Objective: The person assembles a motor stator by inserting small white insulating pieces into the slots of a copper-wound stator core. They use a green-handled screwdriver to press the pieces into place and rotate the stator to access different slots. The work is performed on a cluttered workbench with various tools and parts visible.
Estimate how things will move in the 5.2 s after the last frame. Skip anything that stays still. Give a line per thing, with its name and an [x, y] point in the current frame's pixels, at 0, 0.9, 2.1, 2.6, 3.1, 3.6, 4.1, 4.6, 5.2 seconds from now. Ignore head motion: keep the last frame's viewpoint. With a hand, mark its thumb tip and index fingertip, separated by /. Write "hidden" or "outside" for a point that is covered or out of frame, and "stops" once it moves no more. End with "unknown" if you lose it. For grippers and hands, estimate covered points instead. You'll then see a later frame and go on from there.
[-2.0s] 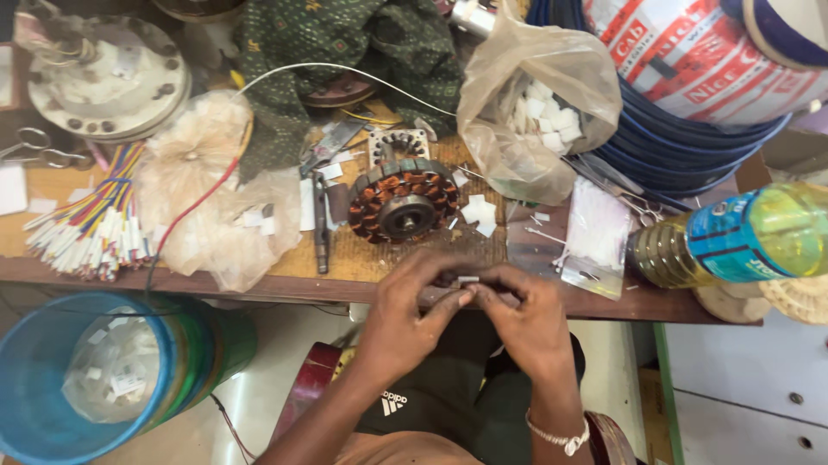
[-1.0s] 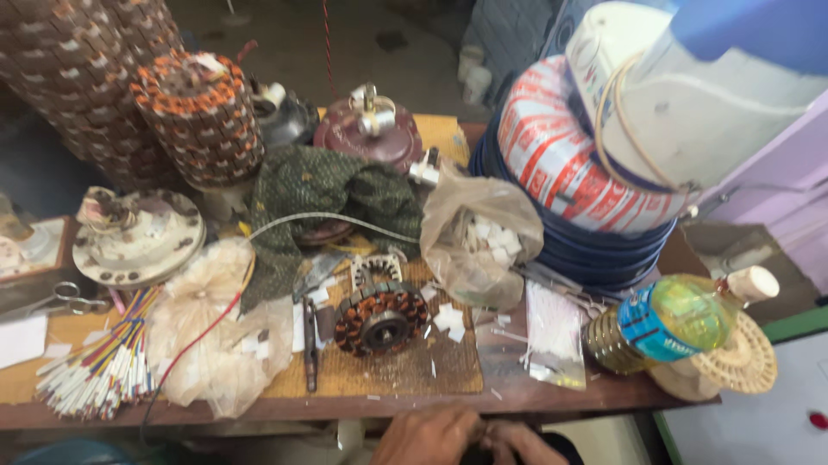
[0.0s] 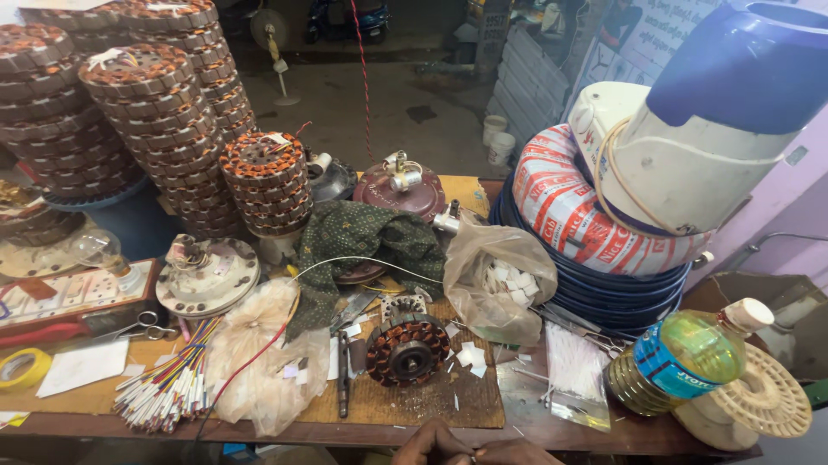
copper-wound stator with shaft: [408, 351] [408, 351] [408, 351] [408, 351] [408, 351] [408, 351] [408, 351] [408, 351] [421, 332]
left hand: [472, 455]/[459, 453] outside unknown
right hand: [489, 457]/[481, 464] outside/[517, 448] unknown

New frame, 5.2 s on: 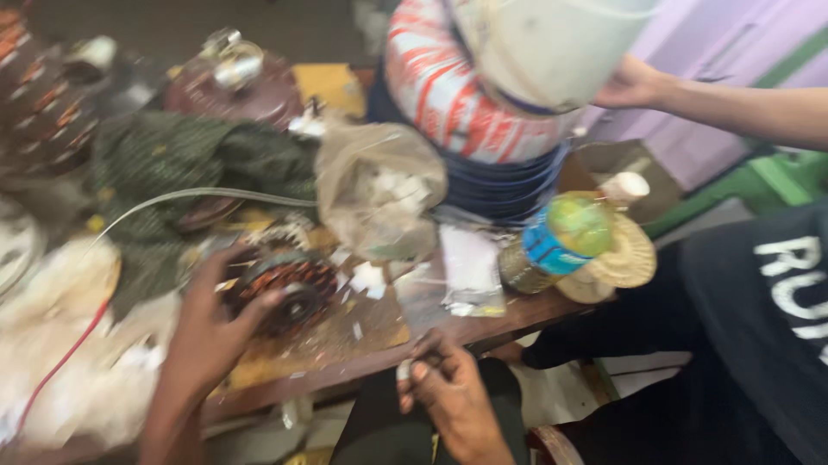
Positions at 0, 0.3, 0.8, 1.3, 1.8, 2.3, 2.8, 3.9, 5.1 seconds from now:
copper-wound stator with shaft: [285, 292] [292, 291] [292, 292] [285, 295] [298, 292] [303, 291] [290, 294] [299, 284] [290, 292]
small white insulating piece: [404, 371] [394, 338] [373, 324] [351, 309] [327, 294] [328, 291] [318, 301] [321, 286] [330, 288]
left hand: [285, 294]/[261, 247] [297, 300]/[288, 258] [307, 314]/[305, 266] [308, 311]/[312, 271] [313, 308]/[312, 269] [317, 312]/[315, 271] [309, 310]/[306, 254] [320, 303]/[315, 264] [299, 309]/[282, 265]
right hand: [419, 362]/[418, 357] [403, 333]/[410, 323] [328, 315]/[338, 313] [338, 306]/[346, 302] [339, 290]/[338, 288] [342, 292]/[335, 280] [332, 304]/[332, 291] [339, 292]/[335, 283] [343, 296]/[341, 282]

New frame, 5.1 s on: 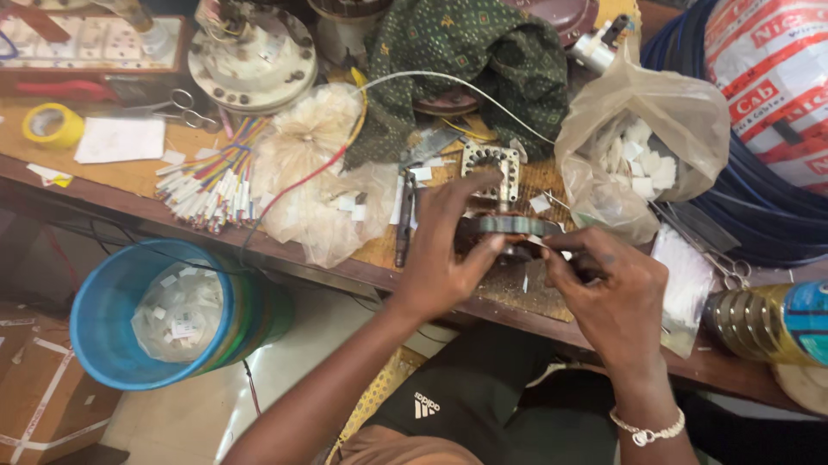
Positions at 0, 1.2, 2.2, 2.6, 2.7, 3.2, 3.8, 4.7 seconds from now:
copper-wound stator with shaft: [510, 231] [519, 238] [520, 242] [520, 241] [519, 241] [513, 245] [505, 269] [501, 272]
small white insulating piece: [536, 240] [529, 249] [532, 253] [532, 251] [533, 250] [522, 256] [508, 285] hidden
left hand: [498, 248]/[502, 197] [519, 256]/[523, 217] [513, 267]/[525, 219] [510, 266]/[524, 219] [509, 265]/[524, 219] [505, 263]/[530, 226] [498, 299]/[507, 237] [501, 290]/[496, 248]
right hand: [545, 255]/[552, 240] [542, 260]/[543, 250] [539, 266]/[542, 259] [542, 267]/[540, 255] [543, 269]/[539, 255] [532, 262]/[535, 260] [516, 296]/[531, 253] [513, 294]/[522, 252]

